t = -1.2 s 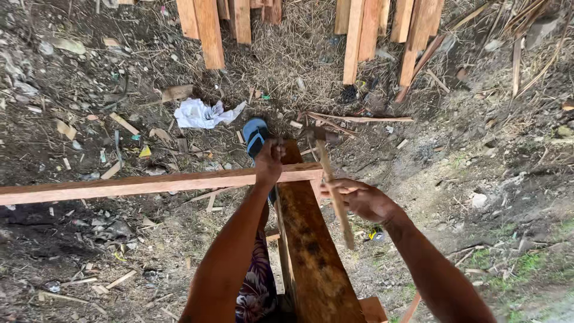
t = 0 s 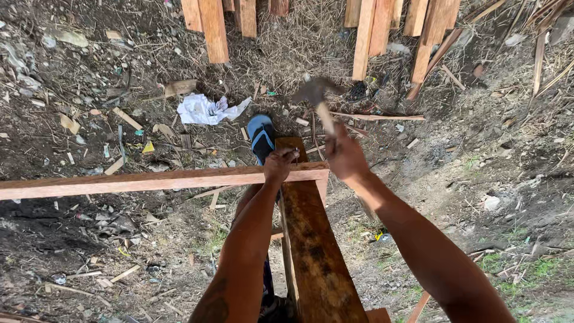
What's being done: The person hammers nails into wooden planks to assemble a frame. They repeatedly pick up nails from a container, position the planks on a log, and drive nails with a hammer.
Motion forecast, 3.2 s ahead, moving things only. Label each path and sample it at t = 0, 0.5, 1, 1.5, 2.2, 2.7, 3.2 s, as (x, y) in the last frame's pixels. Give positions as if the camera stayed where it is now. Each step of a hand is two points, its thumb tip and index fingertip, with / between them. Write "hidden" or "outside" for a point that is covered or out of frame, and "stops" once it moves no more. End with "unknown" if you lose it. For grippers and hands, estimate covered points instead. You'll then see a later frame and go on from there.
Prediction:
claw hammer with wooden handle: (328, 123) (326, 151) (316, 148) (314, 155) (390, 64) (315, 136) (228, 188)
left hand: (297, 151)/(296, 150) (299, 159)/(297, 156) (311, 192)/(295, 177) (310, 191)/(289, 173) (310, 187)/(290, 167) (277, 178)/(270, 171) (194, 220)/(188, 206)
right hand: (335, 134)/(332, 129) (332, 165)/(333, 159) (315, 149)/(311, 151) (324, 156)/(322, 139) (384, 86)/(386, 83) (325, 161)/(328, 152) (238, 214)/(254, 189)

